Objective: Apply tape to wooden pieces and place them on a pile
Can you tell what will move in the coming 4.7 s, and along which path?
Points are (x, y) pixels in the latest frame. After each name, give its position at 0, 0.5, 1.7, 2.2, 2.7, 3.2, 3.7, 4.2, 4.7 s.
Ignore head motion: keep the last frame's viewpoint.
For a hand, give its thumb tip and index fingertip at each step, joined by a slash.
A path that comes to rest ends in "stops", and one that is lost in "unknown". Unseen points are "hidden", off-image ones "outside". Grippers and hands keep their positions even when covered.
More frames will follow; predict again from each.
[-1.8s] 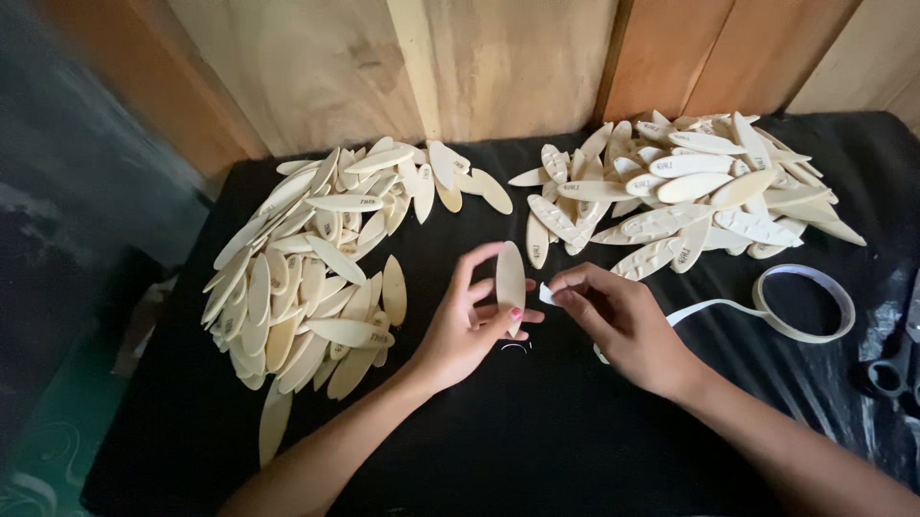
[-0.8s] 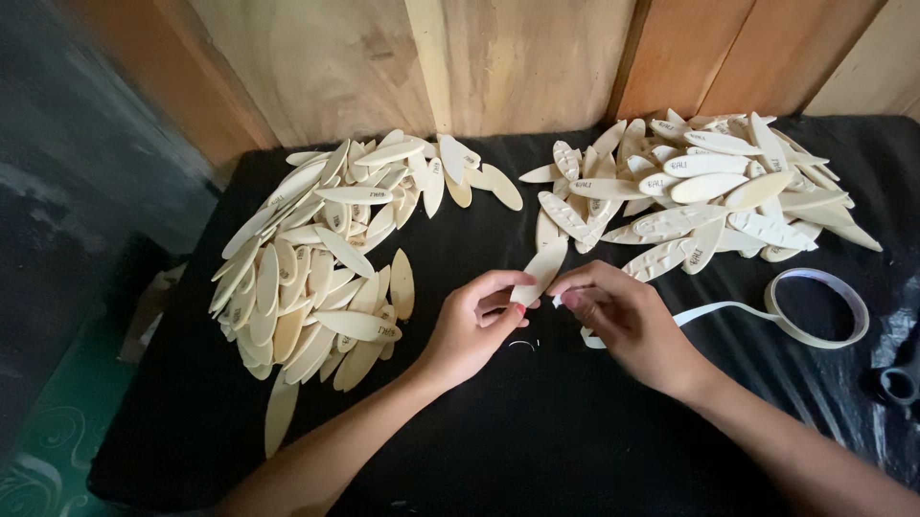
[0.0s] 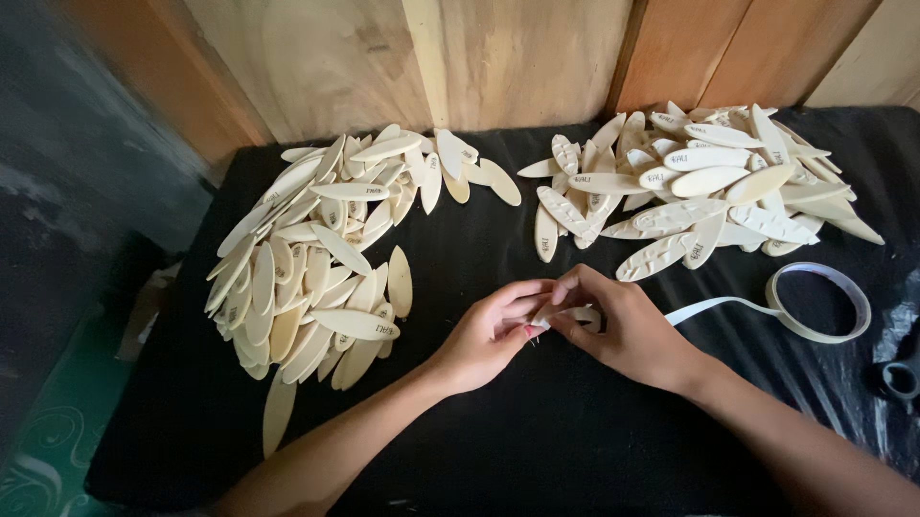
oval wooden piece: (552, 304) (551, 310) (553, 311) (551, 308) (551, 308) (551, 308) (553, 302) (560, 286) (552, 297)
left hand: (533, 330)/(553, 282) (536, 326)/(554, 277) (544, 330)/(550, 280) (537, 324)/(549, 275) (542, 322)/(552, 282) (543, 323)/(551, 282) (538, 317)/(540, 282) (533, 317)/(534, 293) (530, 314)/(524, 302)
right hand: (555, 322)/(550, 299) (557, 331)/(552, 306) (557, 333)/(549, 313) (557, 318)/(555, 305) (554, 320)/(557, 308) (557, 323)/(560, 309) (550, 320)/(556, 303) (550, 312)/(554, 311) (554, 320)/(560, 327)

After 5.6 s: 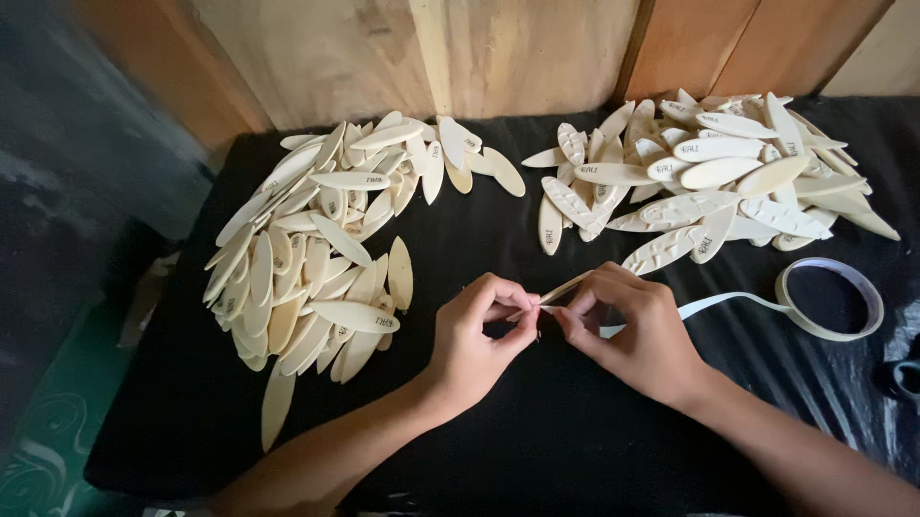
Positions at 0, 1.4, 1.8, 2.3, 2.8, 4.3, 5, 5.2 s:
oval wooden piece: (553, 294) (548, 284) (521, 296) (527, 294) (523, 300) (525, 314) (534, 320) (530, 320)
left hand: (531, 308)/(525, 307) (539, 312)/(531, 283) (531, 296)/(531, 286) (527, 297)/(528, 302) (528, 301)/(528, 313) (533, 309)/(547, 286) (537, 317)/(554, 296) (545, 319)/(551, 300)
right hand: (557, 319)/(569, 327) (553, 317)/(568, 312) (557, 317)/(559, 315) (565, 306)/(573, 287) (568, 300)/(568, 287) (566, 317)/(561, 303) (569, 309)/(569, 299) (563, 316)/(567, 305)

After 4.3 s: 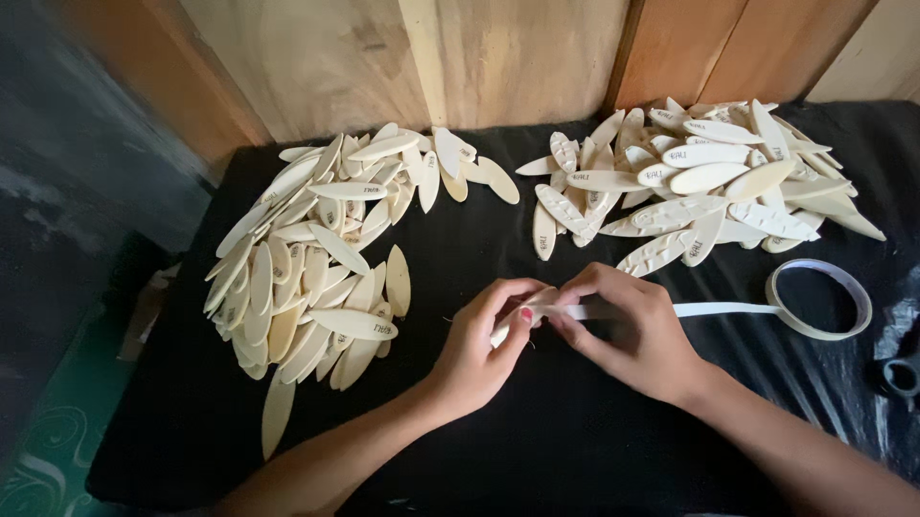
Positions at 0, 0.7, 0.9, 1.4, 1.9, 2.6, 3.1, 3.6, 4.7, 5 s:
oval wooden piece: (520, 317) (529, 323) (525, 323) (523, 324) (519, 325) (519, 326) (514, 326) (515, 334) (487, 293) (505, 255)
roll of white tape: (819, 299) (813, 299) (813, 299) (813, 299) (813, 299) (813, 299) (813, 299) (813, 299) (792, 303) (793, 304)
left hand: (529, 312)/(542, 290) (533, 320)/(548, 299) (539, 322)/(546, 303) (539, 319)/(538, 310) (539, 318)/(535, 312) (540, 319)/(534, 312) (541, 316)/(539, 308) (537, 327)/(545, 314) (490, 261)/(491, 253) (481, 268)/(468, 246)
right hand: (561, 320)/(555, 306) (563, 312)/(563, 302) (557, 318)/(561, 308) (557, 322)/(560, 312) (555, 324)/(556, 315) (556, 325)/(556, 316) (554, 322)/(551, 309) (551, 335)/(553, 322) (551, 325)/(540, 312) (565, 305)/(566, 245)

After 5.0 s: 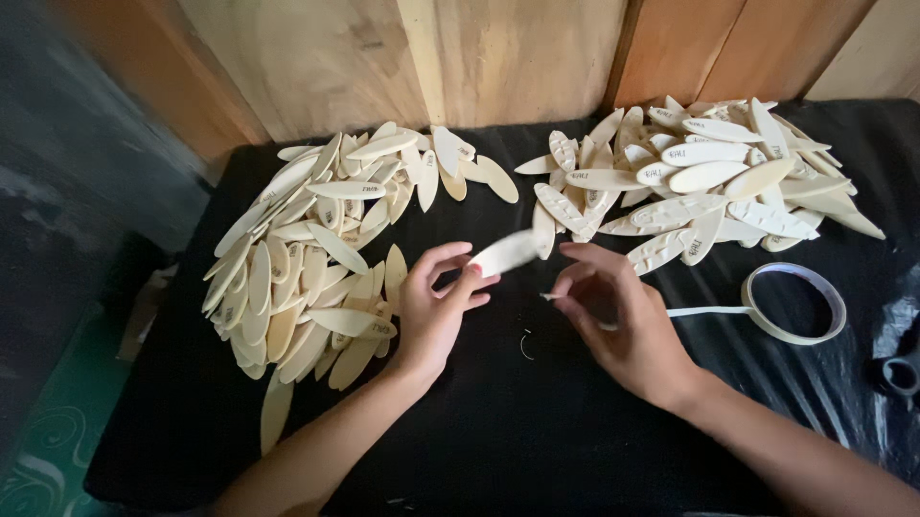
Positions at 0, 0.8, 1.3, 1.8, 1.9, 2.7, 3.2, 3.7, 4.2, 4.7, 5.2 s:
oval wooden piece: (505, 254) (522, 248) (529, 251) (549, 278) (555, 284) (554, 296) (557, 295) (556, 296) (558, 297) (552, 303) (545, 306)
roll of white tape: (793, 303) (792, 305) (790, 305) (767, 303) stops
left hand: (480, 267)/(467, 244) (531, 308)/(524, 271) (516, 291)/(527, 271) (539, 324)/(545, 285) (537, 325)/(543, 283) (540, 318)/(552, 284) (542, 322)/(553, 287) (543, 322)/(554, 287) (553, 333)/(555, 293) (542, 325)/(549, 299) (535, 321)/(539, 303)
right hand: (565, 305)/(566, 244) (544, 320)/(551, 294) (583, 280)/(577, 276) (557, 311)/(562, 293) (555, 314)/(561, 296) (556, 314)/(563, 274) (553, 318)/(562, 275) (553, 319)/(563, 278) (553, 318)/(562, 279) (554, 320)/(564, 282) (552, 324)/(551, 292)

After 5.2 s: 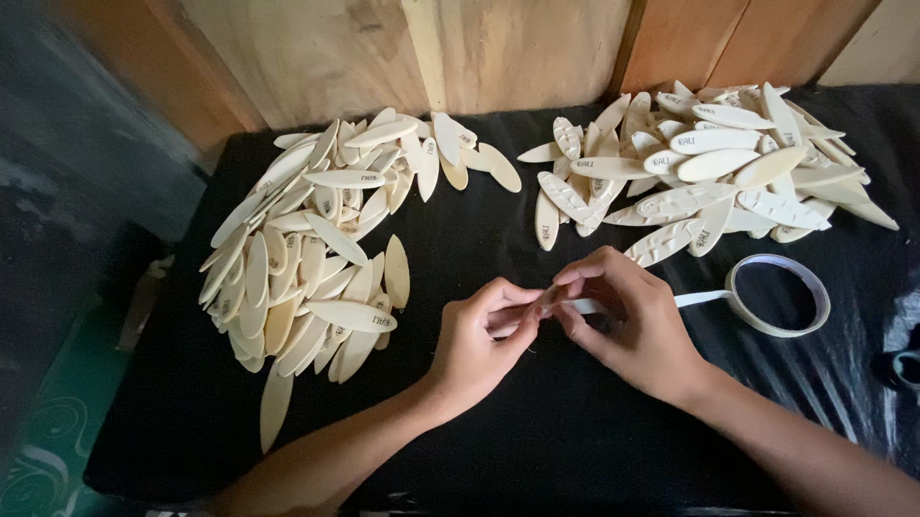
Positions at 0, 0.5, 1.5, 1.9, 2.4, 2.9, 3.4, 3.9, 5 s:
roll of white tape: (778, 296) (778, 296) (781, 295) (779, 297) (779, 297) (757, 301) (761, 301) (760, 302) (750, 303)
left hand: (537, 314)/(541, 296) (540, 313)/(544, 302) (549, 318)/(534, 316) (542, 314)/(525, 319) (543, 319)/(527, 328) (529, 324)/(546, 290) (538, 307)/(559, 279) (539, 311)/(565, 282) (532, 301)/(553, 282)
right hand: (555, 318)/(554, 285) (567, 304)/(568, 273) (555, 316)/(552, 290) (557, 312)/(563, 278) (554, 312)/(564, 280) (548, 321)/(547, 307) (561, 310)/(558, 287) (564, 306)/(572, 275) (565, 303)/(573, 278)

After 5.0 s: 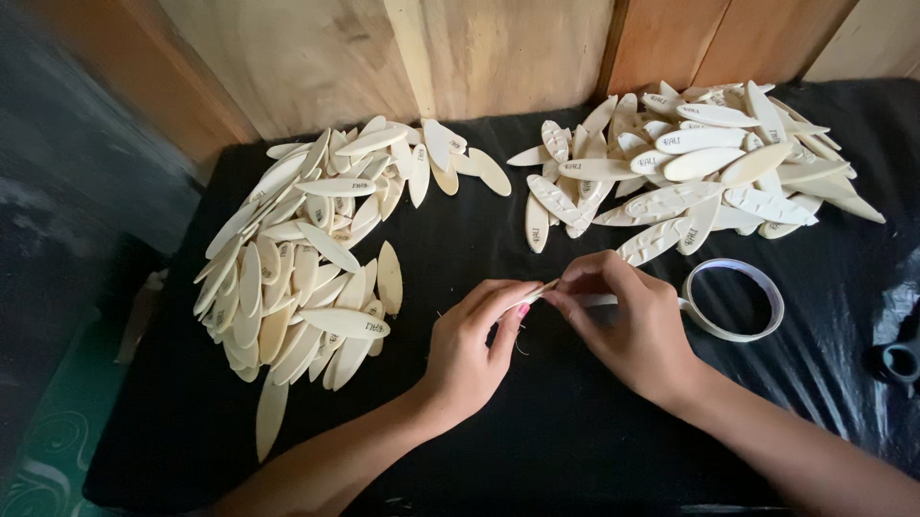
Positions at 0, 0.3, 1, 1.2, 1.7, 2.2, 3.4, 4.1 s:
oval wooden piece: (533, 294) (533, 296) (508, 324) (509, 331) (514, 338) (508, 334) (767, 108) hidden
left hand: (521, 302)/(540, 283) (522, 305)/(542, 283) (524, 315)/(532, 308) (527, 319)/(530, 314) (534, 329)/(531, 330) (528, 327)/(528, 334) (770, 120)/(761, 114) (543, 302)/(552, 274)
right hand: (553, 303)/(560, 279) (553, 299)/(565, 279) (541, 316)/(541, 303) (541, 326)/(540, 310) (541, 328)/(543, 320) (551, 328)/(564, 335) (532, 371)/(527, 365) (567, 328)/(548, 297)

